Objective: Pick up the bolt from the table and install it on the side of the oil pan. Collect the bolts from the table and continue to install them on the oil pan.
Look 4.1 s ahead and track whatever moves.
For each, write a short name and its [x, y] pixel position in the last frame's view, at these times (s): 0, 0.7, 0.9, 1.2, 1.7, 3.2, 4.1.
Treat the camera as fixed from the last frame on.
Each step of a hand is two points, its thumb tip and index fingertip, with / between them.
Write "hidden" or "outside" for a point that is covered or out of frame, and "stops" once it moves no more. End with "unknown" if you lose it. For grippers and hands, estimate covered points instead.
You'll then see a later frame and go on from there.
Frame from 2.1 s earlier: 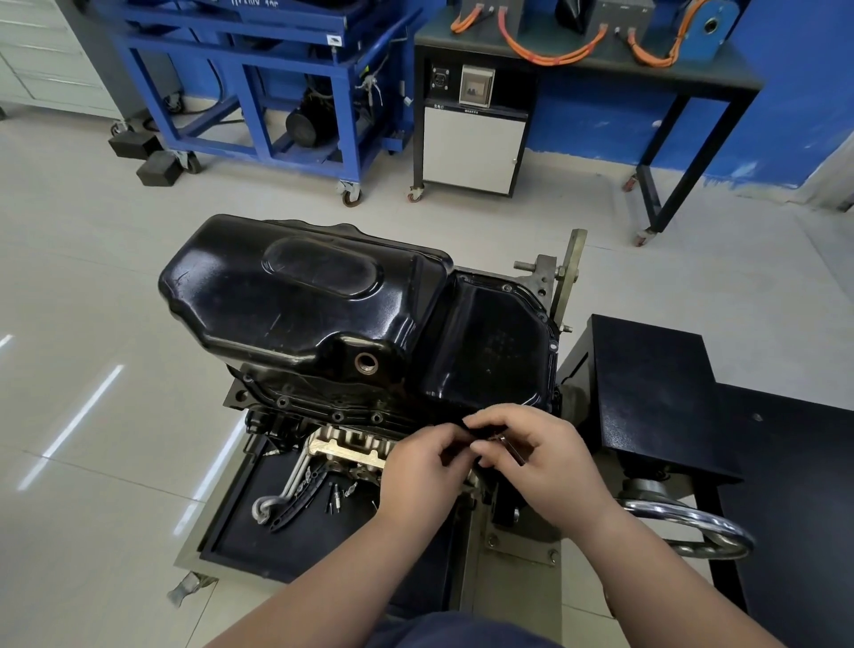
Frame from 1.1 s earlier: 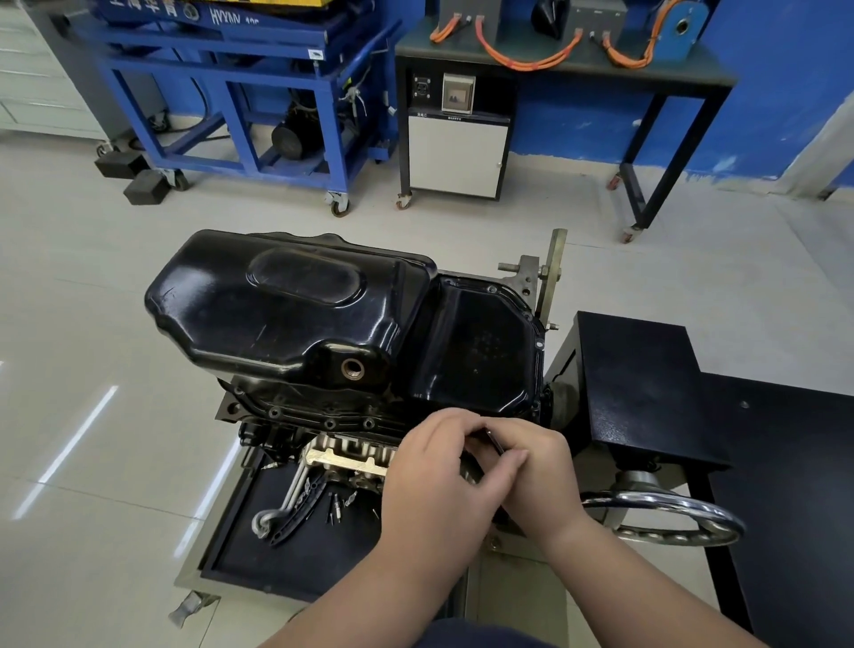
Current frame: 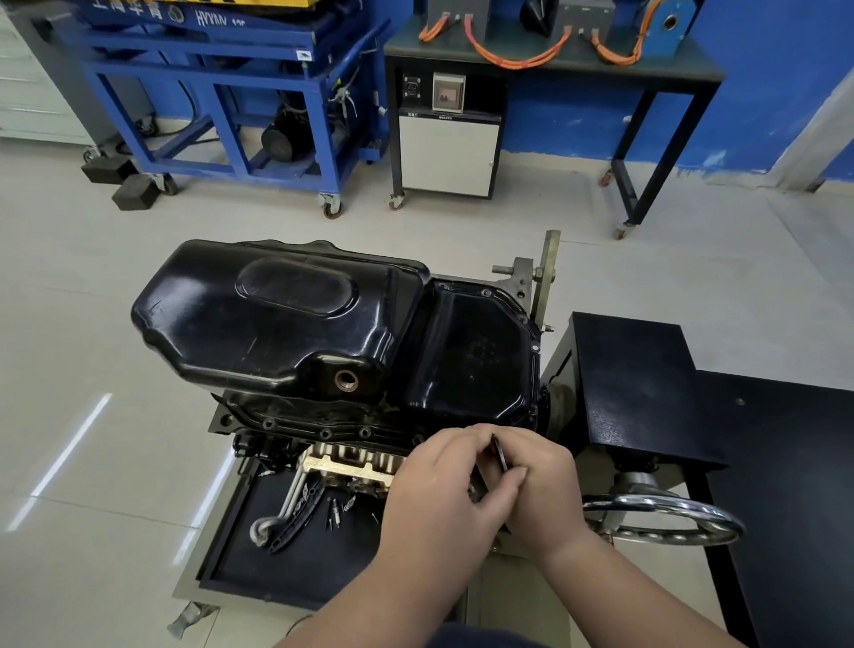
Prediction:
black L-shaped hex key: [498, 452] [477, 462] [545, 419] [671, 536] outside outside outside
left hand: [526, 476]/[500, 442] [511, 474]/[506, 426] [535, 435]/[549, 407] [653, 495]/[683, 515] outside outside outside
right hand: [480, 455]/[463, 441] [478, 447]/[460, 429] [507, 420]/[491, 413] [699, 515]/[671, 513] outside outside outside

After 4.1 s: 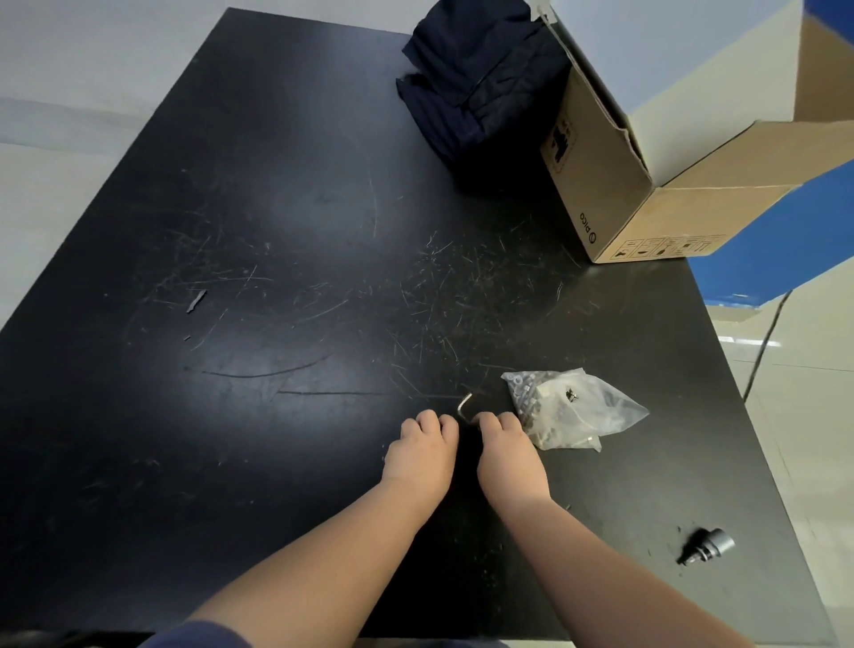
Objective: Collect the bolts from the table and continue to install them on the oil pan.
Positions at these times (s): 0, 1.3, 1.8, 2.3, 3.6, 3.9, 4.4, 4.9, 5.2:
black L-shaped hex key: [463, 409] [449, 401] [452, 400] [382, 393] [500, 435] [463, 441] outside hidden hidden
bunch of silver bolts: hidden hidden [355, 429] [367, 455] hidden hidden outside hidden hidden
silver socket-head bolt: hidden hidden hidden [499, 463] hidden [454, 462] outside hidden hidden
left hand: [433, 452]/[437, 411] [400, 437]/[407, 416] [373, 407]/[371, 403] [381, 413]/[388, 436] [374, 465]/[373, 456] [375, 490]/[374, 504] outside unknown
right hand: [493, 446]/[477, 414] [455, 414]/[463, 409] [436, 408]/[437, 422] [374, 414]/[376, 414] [511, 457]/[510, 449] [457, 466]/[444, 460] outside unknown

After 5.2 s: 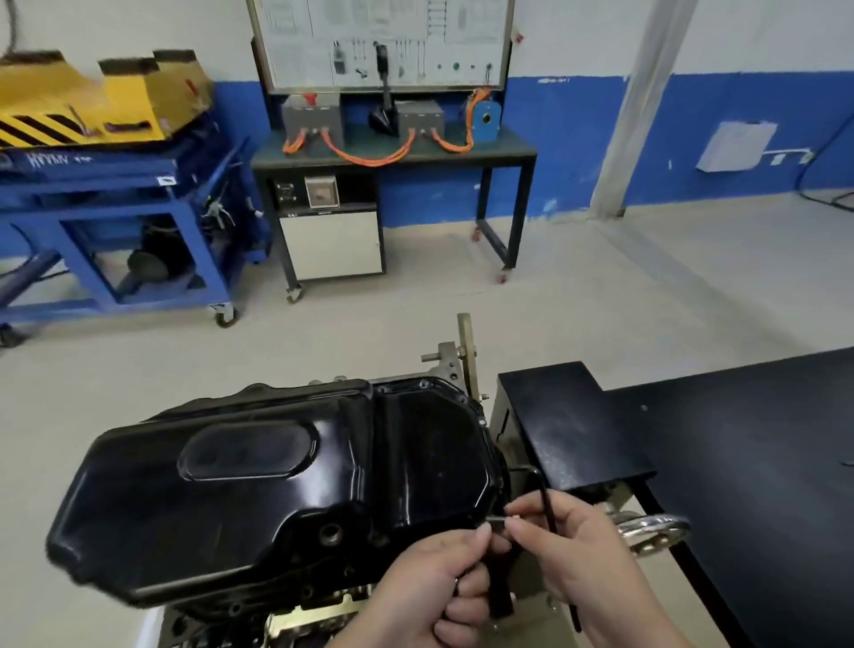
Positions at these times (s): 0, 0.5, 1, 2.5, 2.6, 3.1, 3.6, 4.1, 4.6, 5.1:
black L-shaped hex key: [548, 509] [555, 454] [383, 311] [307, 325] [295, 314] [257, 342] [246, 356] [235, 362] [237, 364] [245, 354]
bunch of silver bolts: [459, 542] [361, 457] [255, 365] [238, 381] [236, 386] [235, 394] [230, 393] [219, 390] stops
silver socket-head bolt: [496, 520] [508, 471] [333, 343] [250, 384] [249, 389] [248, 396] [242, 395] [230, 391] stops
left hand: [495, 529]/[508, 546] [513, 485]/[528, 515] [313, 357]/[324, 356] [262, 400]/[265, 393] [260, 403]/[264, 398] [257, 407]/[265, 402] [253, 411]/[243, 400] [252, 409]/[236, 398] [250, 408]/[231, 400] [253, 405]/[243, 394]
right hand: [500, 528]/[501, 519] [520, 480]/[512, 476] [353, 341]/[345, 342] [294, 303]/[285, 329] [284, 298]/[275, 323] [242, 350]/[239, 360] [232, 365]/[233, 373] [224, 372]/[227, 379] stops

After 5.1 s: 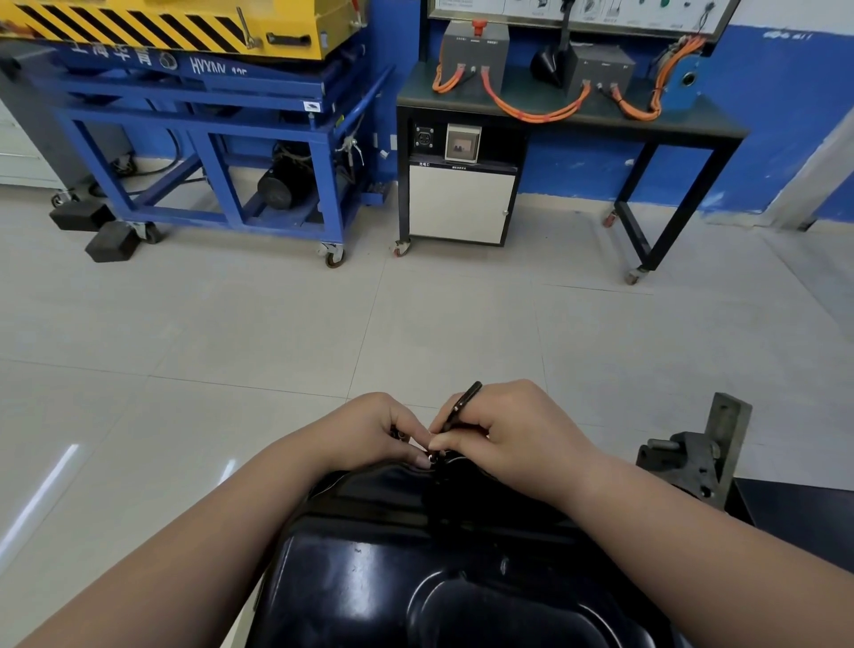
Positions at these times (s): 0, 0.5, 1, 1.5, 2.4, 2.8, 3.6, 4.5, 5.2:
black L-shaped hex key: [456, 410] [445, 433] [449, 406] [462, 412] [443, 419] stops
right hand: [426, 434]/[428, 434] [426, 450]/[414, 447] [415, 450]/[417, 444] [425, 448]/[416, 450] [418, 458]/[439, 449] [433, 436]/[417, 439] [418, 454]/[432, 445] [413, 454]/[411, 442] [424, 442]/[414, 444]

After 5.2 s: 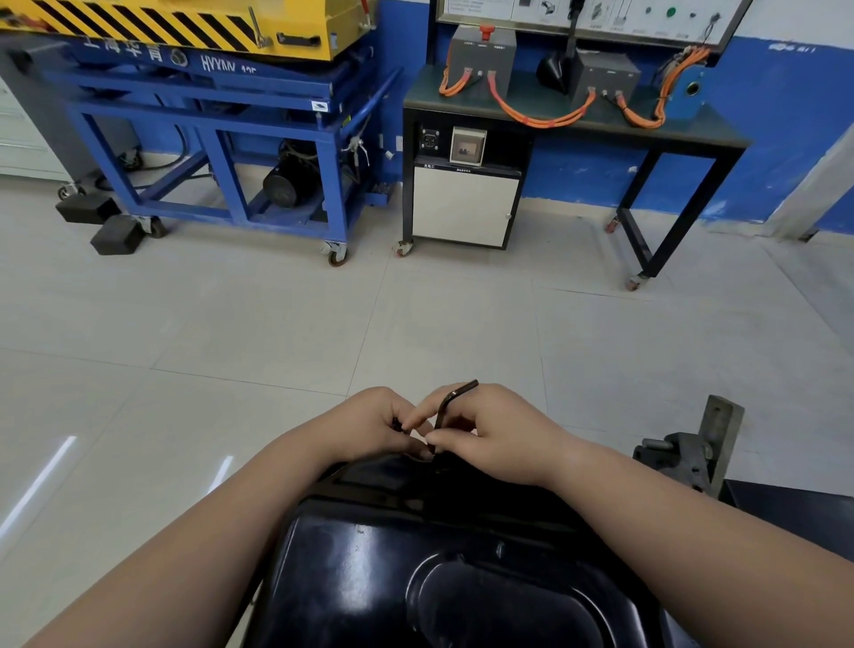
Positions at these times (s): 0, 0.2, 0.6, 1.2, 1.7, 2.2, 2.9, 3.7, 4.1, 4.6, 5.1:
black L-shaped hex key: [443, 408] [442, 430] [443, 409] [441, 401] [446, 413] [444, 401] [433, 415] [429, 415] [417, 409] [451, 406] [435, 403]
left hand: [428, 451]/[429, 454] [429, 452]/[423, 458] [436, 453]/[433, 453] [431, 450]/[432, 453] [428, 452]/[427, 456] [426, 452]/[421, 458] [426, 453]/[424, 457] [429, 452]/[430, 456] [422, 452]/[415, 452] [432, 449]/[438, 453] [431, 452]/[446, 445]
right hand: [425, 434]/[415, 436] [422, 439]/[415, 439] [418, 439]/[414, 442] [413, 439]/[428, 434] [424, 434]/[424, 433] [434, 428]/[419, 427] [425, 432]/[436, 432] [411, 444]/[430, 441] [433, 430]/[412, 426] [411, 449]/[444, 434] [421, 437]/[438, 427]

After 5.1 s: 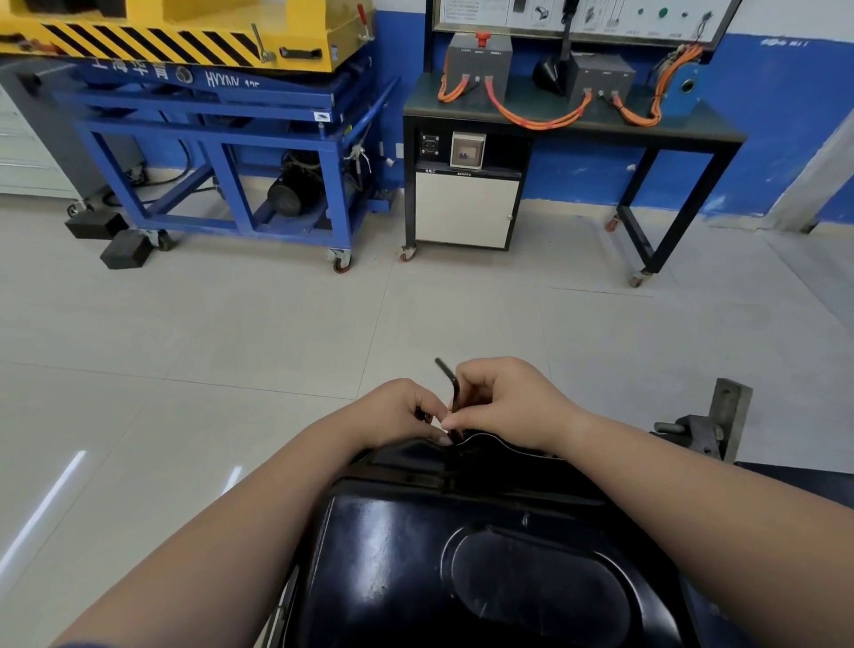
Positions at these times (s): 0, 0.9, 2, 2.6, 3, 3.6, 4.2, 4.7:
black L-shaped hex key: [455, 390] [447, 388] [450, 391] [453, 392] [463, 397] [461, 409] [453, 407] [455, 420]
left hand: [451, 440]/[466, 431] [444, 441]/[438, 442] [449, 440]/[447, 435] [448, 437]/[432, 436] [454, 432]/[460, 428] [455, 442]/[456, 435] stops
right hand: [442, 423]/[459, 413] [450, 413]/[436, 412] [444, 410]/[433, 409] [448, 414]/[437, 418] [437, 435]/[466, 420] [452, 429]/[444, 420] [453, 440]/[438, 415] [440, 454]/[444, 424]

